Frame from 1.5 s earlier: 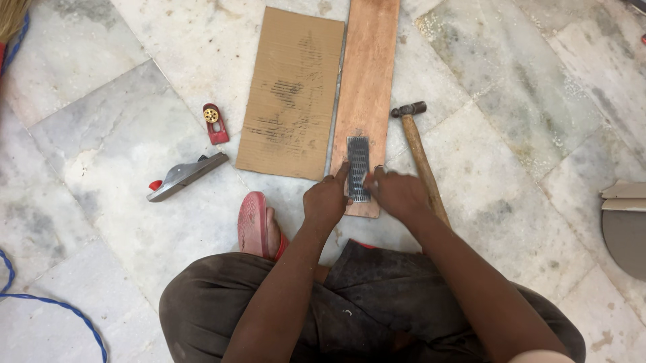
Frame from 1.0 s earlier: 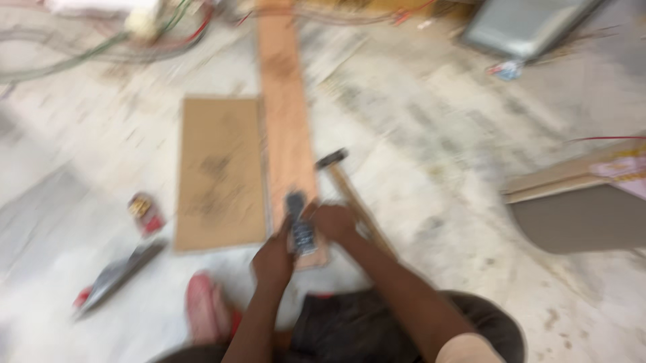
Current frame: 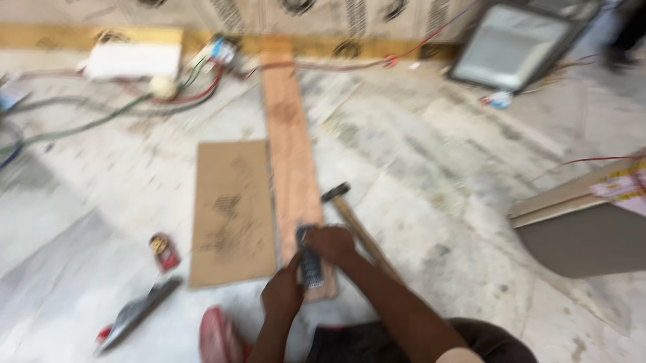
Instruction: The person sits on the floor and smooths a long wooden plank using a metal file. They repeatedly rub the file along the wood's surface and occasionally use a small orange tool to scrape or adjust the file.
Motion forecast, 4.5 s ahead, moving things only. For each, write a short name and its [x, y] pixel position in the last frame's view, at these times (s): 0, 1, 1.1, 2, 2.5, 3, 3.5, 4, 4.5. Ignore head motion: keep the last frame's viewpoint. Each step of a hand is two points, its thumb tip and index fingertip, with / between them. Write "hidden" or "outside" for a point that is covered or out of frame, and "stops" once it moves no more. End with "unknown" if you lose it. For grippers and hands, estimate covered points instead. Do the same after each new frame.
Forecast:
small orange plane blade: [309, 237] [306, 250] [303, 232] [318, 273] [314, 271] [309, 248] [306, 232] stops
left hand: [301, 287]/[298, 252] [304, 282]/[280, 246] stops
right hand: [308, 242]/[316, 240] [309, 254]/[319, 248] [303, 235]/[309, 230] [318, 281]/[326, 270] [315, 273]/[322, 264] [320, 254]/[318, 244] [308, 236]/[318, 230] [309, 233]/[325, 227] [320, 237]/[317, 232]

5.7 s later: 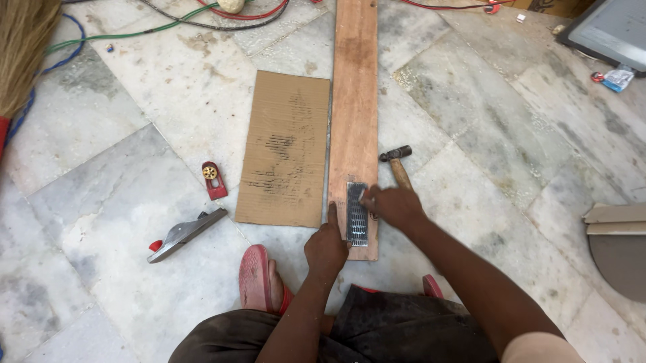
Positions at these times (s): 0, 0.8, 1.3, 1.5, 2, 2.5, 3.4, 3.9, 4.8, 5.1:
small orange plane blade: [363, 196] [363, 200] [358, 187] [357, 226] [352, 203] [349, 190] [354, 207] [355, 224] [355, 199] [360, 205]
right hand: [362, 203]/[375, 198] [365, 205]/[375, 201] [357, 196]/[370, 190] [358, 228]/[369, 222] [354, 211]/[366, 204] [350, 198]/[364, 193] [356, 216]/[367, 210] [359, 226]/[369, 222] [358, 206]/[370, 199] [364, 210]/[376, 206]

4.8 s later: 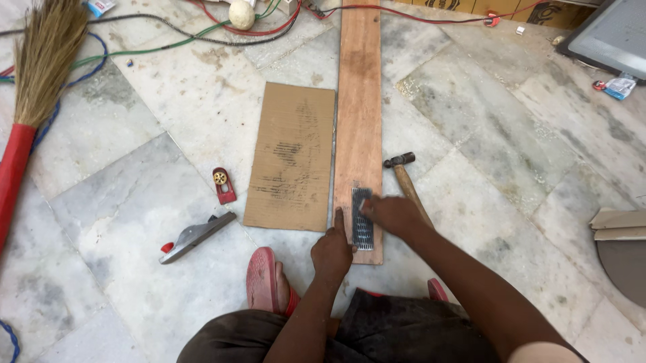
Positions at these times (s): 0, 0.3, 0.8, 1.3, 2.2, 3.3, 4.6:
small orange plane blade: [362, 205] [367, 211] [368, 230] [414, 204] [423, 243] [430, 248] [406, 228]
left hand: [356, 250]/[336, 207] [358, 251]/[337, 209] [357, 247]/[338, 205] [370, 224]/[353, 208] [415, 230]/[423, 224] [416, 235]/[416, 231] [394, 220]/[393, 216]
right hand: [365, 211]/[377, 206] [371, 215]/[383, 213] [371, 233]/[382, 228] [419, 188]/[404, 213] [446, 220]/[408, 246] [454, 222]/[417, 267] [414, 224]/[392, 235]

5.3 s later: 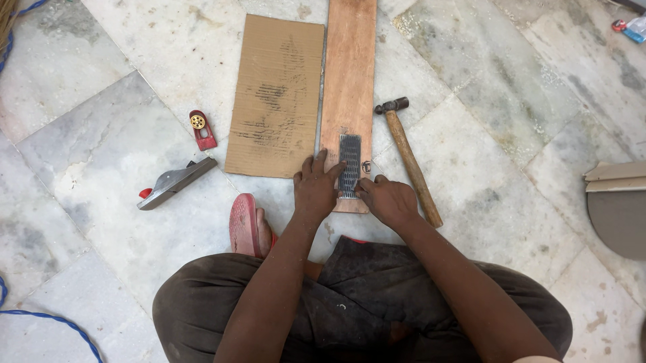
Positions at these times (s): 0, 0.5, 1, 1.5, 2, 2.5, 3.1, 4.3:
small orange plane blade: [358, 189] [356, 149] [356, 145] [360, 147] [360, 166] [362, 179] [362, 178] [361, 150]
right hand: [360, 195]/[364, 191] [356, 158]/[363, 155] [356, 149]/[363, 147] [359, 153]/[367, 150] [360, 175]/[368, 169] [360, 183]/[366, 177] [364, 186]/[366, 183] [360, 155]/[367, 154]

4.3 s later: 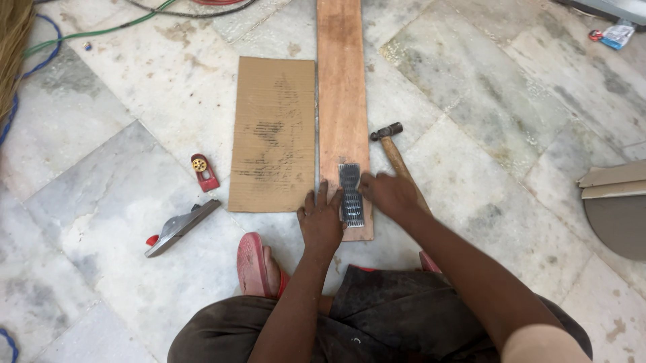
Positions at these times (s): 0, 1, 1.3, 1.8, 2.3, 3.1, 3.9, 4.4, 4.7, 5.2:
small orange plane blade: [360, 185] [363, 199] [359, 187] [356, 172] [359, 169] [363, 218] [356, 195] [351, 174] [352, 212] [354, 209]
left hand: [344, 225]/[340, 189] [343, 224]/[339, 187] [344, 223]/[340, 187] [344, 224]/[339, 187] [343, 223]/[340, 187] [344, 223]/[340, 187] [344, 220]/[341, 185] [344, 224]/[338, 186] [345, 223]/[331, 182] [346, 224]/[325, 181]
right hand: [360, 190]/[367, 187] [364, 207]/[370, 201] [361, 191]/[367, 189] [359, 179]/[363, 175] [359, 174]/[365, 168] [366, 227]/[369, 218] [361, 200]/[364, 192] [352, 180]/[358, 174] [356, 217]/[360, 213] [358, 213]/[363, 208]

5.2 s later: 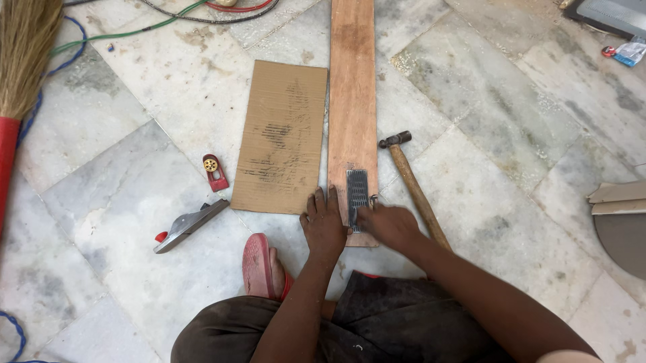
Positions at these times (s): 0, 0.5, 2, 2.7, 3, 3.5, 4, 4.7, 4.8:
small orange plane blade: [357, 218] [359, 212] [367, 189] [368, 228] [365, 179] [362, 173] [373, 165] [429, 233] [427, 238]
left hand: [349, 233]/[330, 189] [348, 233]/[330, 191] [349, 233]/[330, 190] [350, 233]/[331, 189] [351, 231]/[330, 188] [350, 232]/[330, 188] [355, 233]/[334, 188] [411, 225]/[418, 211] [413, 228]/[420, 215]
right hand: [361, 222]/[367, 217] [362, 221]/[367, 216] [368, 197]/[373, 192] [370, 235]/[375, 227] [365, 185]/[371, 182] [362, 180]/[369, 177] [372, 172]/[377, 167] [455, 215]/[414, 222] [452, 218]/[412, 220]

